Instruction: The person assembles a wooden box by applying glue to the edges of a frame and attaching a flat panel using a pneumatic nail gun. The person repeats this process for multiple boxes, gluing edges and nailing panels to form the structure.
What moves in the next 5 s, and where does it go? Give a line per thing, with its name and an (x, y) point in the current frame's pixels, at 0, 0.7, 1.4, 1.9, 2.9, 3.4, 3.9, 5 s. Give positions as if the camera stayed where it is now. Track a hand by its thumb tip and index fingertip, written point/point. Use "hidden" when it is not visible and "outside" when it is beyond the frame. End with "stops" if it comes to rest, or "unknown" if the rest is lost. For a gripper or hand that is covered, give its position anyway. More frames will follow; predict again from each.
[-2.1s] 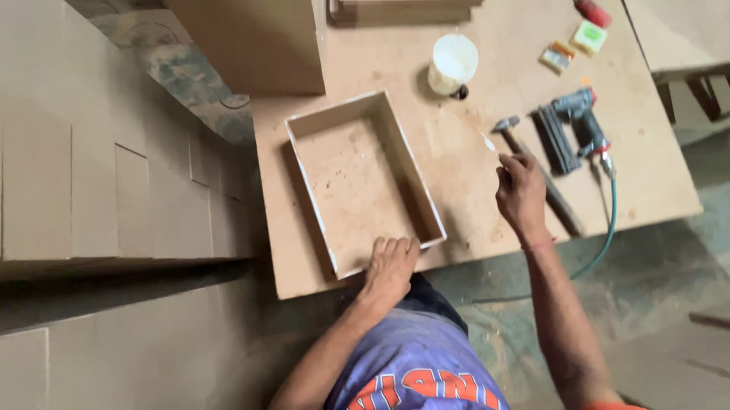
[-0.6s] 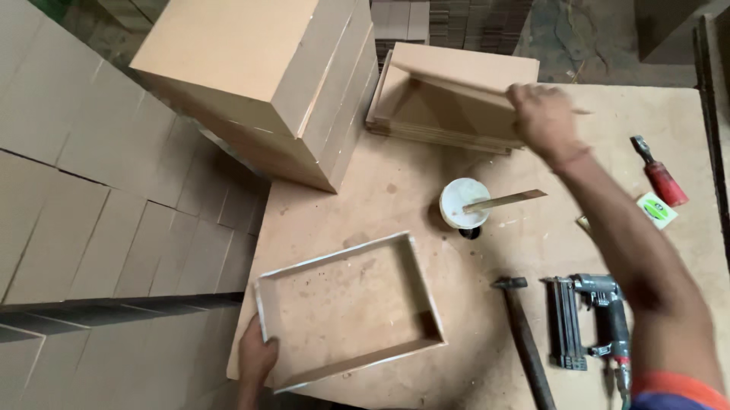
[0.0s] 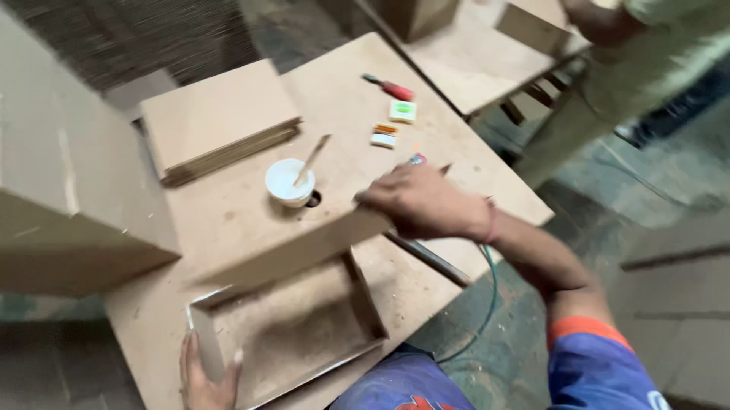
rectangular wooden box frame: (287, 325) (306, 332) (319, 321) hidden hidden hidden hidden hidden
flat wooden panel: (319, 237) (292, 310) (312, 307) (308, 311) (308, 314) (294, 328) (307, 318) (318, 317)
left hand: (240, 356)/(199, 331) (223, 376)/(204, 358) (257, 347)/(236, 328) (269, 381)/(233, 360) (272, 408)/(249, 389) (342, 381)/(312, 372) (408, 312)/(379, 319) (403, 305)/(378, 311)
right hand: (390, 216)/(362, 201) (388, 292)/(394, 259) (388, 294)/(390, 266) (406, 309)/(406, 281) (415, 326)/(412, 308) (383, 252)/(374, 241) (365, 238)/(357, 236) (371, 220)/(355, 232)

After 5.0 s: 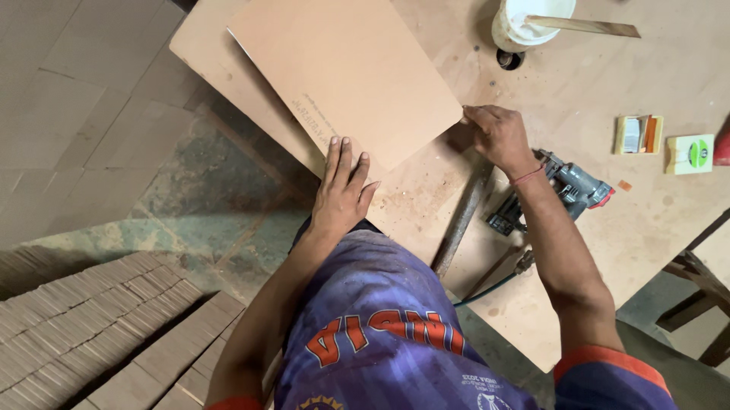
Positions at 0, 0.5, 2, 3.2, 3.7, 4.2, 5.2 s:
rectangular wooden box frame: hidden hidden (334, 87) (352, 84) (353, 90) (361, 88) (368, 84)
flat wooden panel: (346, 74) (341, 76) (343, 78) (361, 81) (362, 84) (370, 82) (375, 77)
grey and red pneumatic nail gun: (555, 191) (557, 198) (474, 118) (444, 155) (431, 160) (407, 172) (411, 173)
left hand: (376, 184)/(365, 154) (376, 184)/(366, 155) (374, 181)/(364, 149) (355, 182)/(355, 169) (359, 182)/(358, 173) (354, 185)/(358, 171) (352, 193)/(357, 155)
right hand: (482, 130)/(464, 108) (561, 208)/(581, 215) (469, 130)/(503, 158) (439, 171)/(470, 190) (427, 179)/(460, 193) (402, 192)/(429, 202) (405, 197)/(430, 209)

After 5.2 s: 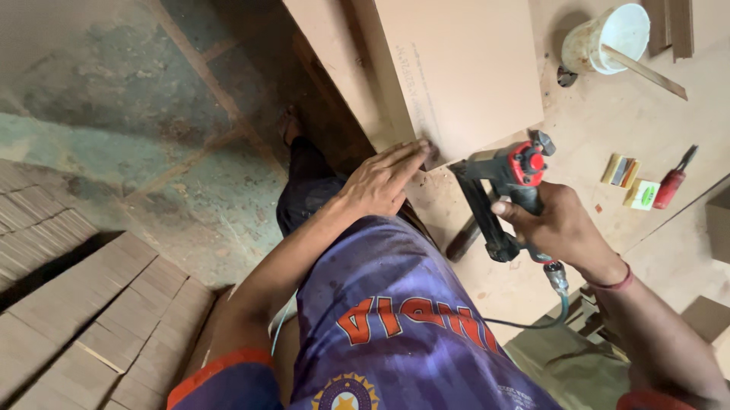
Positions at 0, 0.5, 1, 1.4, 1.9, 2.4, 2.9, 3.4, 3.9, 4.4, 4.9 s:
rectangular wooden box frame: (451, 71) (428, 52) (446, 60) (466, 76) (465, 74) (472, 72) (471, 74) (466, 74) (467, 71) (466, 58) (464, 51)
flat wooden panel: (462, 66) (440, 42) (455, 56) (473, 71) (471, 74) (479, 72) (479, 74) (473, 75) (474, 73) (474, 63) (475, 58)
grey and red pneumatic nail gun: (509, 188) (494, 205) (502, 220) (495, 253) (464, 239) (462, 237) (448, 220) (445, 204) (431, 171) (431, 156) (420, 114)
left hand: (400, 183)/(423, 148) (347, 13)/outside (349, 11)/outside (356, 24)/(379, 7) (364, 30)/(383, 11) (369, 33)/(389, 14) (368, 33)/(391, 16) (366, 32)/(387, 15) (368, 29)/(385, 18) (366, 26)/(382, 14) (360, 8)/(380, 15)
right hand: (495, 208)/(512, 221) (486, 213)/(499, 233) (495, 224)/(498, 247) (493, 251)/(480, 266) (461, 234)/(445, 257) (459, 229)/(444, 251) (445, 216)/(431, 241) (439, 198)/(425, 222) (426, 168)/(413, 197) (425, 150)/(411, 181) (414, 111)/(404, 145)

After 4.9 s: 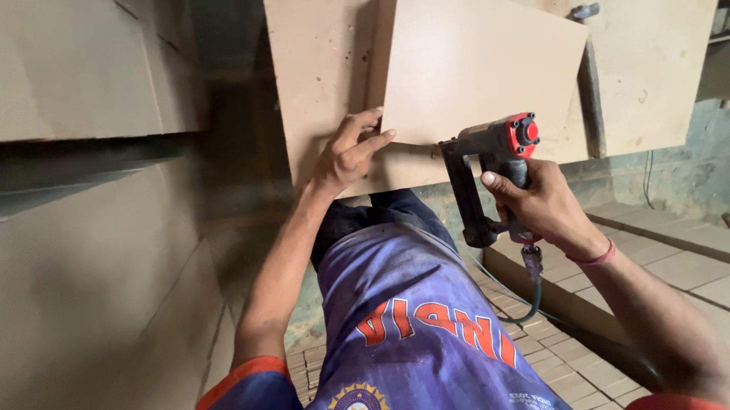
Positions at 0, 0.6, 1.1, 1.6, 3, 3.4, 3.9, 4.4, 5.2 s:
rectangular wooden box frame: (468, 80) (466, 76) (460, 73) (463, 68) (422, 62) (423, 65) (425, 62) (416, 69) (419, 80)
flat wooden panel: (480, 75) (479, 70) (475, 67) (477, 62) (436, 56) (434, 60) (436, 57) (427, 64) (429, 77)
grey and red pneumatic nail gun: (490, 169) (480, 159) (452, 152) (474, 153) (447, 118) (455, 87) (453, 72) (454, 40) (451, 7)
left hand: (375, 137)/(392, 130) (372, 134)/(389, 127) (364, 146)/(390, 124) (367, 148)/(388, 123) (365, 146)/(364, 147) (355, 135)/(348, 126) (378, 125)/(371, 122) (375, 112)/(368, 99) (380, 91)/(371, 73)
right hand: (487, 175)/(502, 197) (470, 170)/(488, 192) (443, 160)/(463, 180) (465, 166)/(488, 188) (465, 133)/(463, 121) (467, 112)/(463, 96) (469, 96)/(469, 83) (472, 63)/(470, 50) (471, 30)/(471, 20)

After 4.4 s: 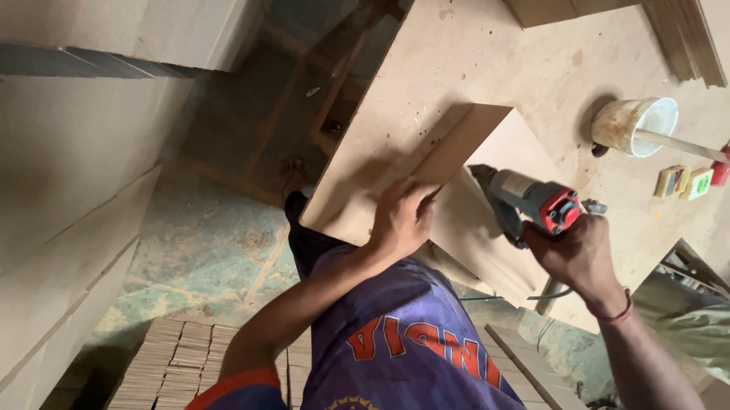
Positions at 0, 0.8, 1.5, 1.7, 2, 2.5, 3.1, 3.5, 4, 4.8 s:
rectangular wooden box frame: (488, 203) (481, 208) (481, 209) (481, 207) (482, 208) (496, 213) (472, 202) (491, 197) (499, 205) (475, 172)
flat wooden panel: (498, 207) (490, 213) (491, 214) (492, 213) (492, 214) (497, 218) (470, 204) (489, 204) (497, 209) (481, 170)
grey and red pneumatic nail gun: (527, 202) (545, 180) (561, 163) (561, 161) (548, 188) (534, 264) (594, 278) (597, 265) (602, 276) (505, 270)
left hand: (430, 203)/(433, 190) (444, 187)/(450, 170) (452, 184)/(460, 164) (451, 184)/(458, 164) (461, 174)/(476, 134) (520, 150)/(538, 126) (551, 207)/(559, 191) (557, 210)/(563, 200) (537, 209)/(559, 178) (417, 143)/(417, 105)
right hand: (527, 230)/(532, 218) (546, 209)/(551, 202) (563, 192)/(568, 181) (562, 191)/(567, 179) (550, 218)/(553, 204) (525, 279)/(529, 293) (596, 279)/(575, 290) (599, 263)/(580, 278) (593, 273)/(582, 292) (493, 273)/(497, 274)

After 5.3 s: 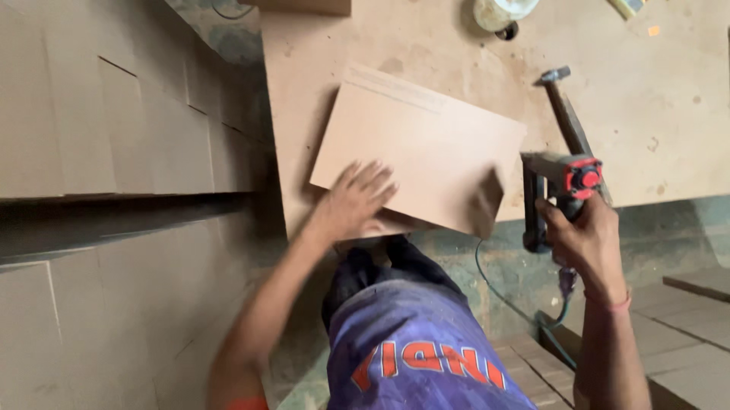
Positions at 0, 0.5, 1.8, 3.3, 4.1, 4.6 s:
rectangular wooden box frame: (416, 159) (427, 152) (420, 146) (428, 138) (434, 137) (437, 135)
flat wooden panel: (417, 150) (429, 147) (426, 142) (433, 135) (438, 134) (442, 132)
grey and red pneumatic nail gun: (559, 194) (581, 286) (544, 230) (524, 224) (492, 220) (490, 218)
left hand: (379, 232)/(392, 189) (432, 220)/(433, 181) (481, 207)/(480, 189) (448, 195)/(456, 186) (406, 193)/(416, 178) (407, 190)/(417, 179)
right hand: (541, 205)/(553, 200) (577, 277)/(572, 298) (548, 216)/(545, 247) (523, 213)/(524, 245) (494, 213)/(500, 243) (490, 210)/(497, 243)

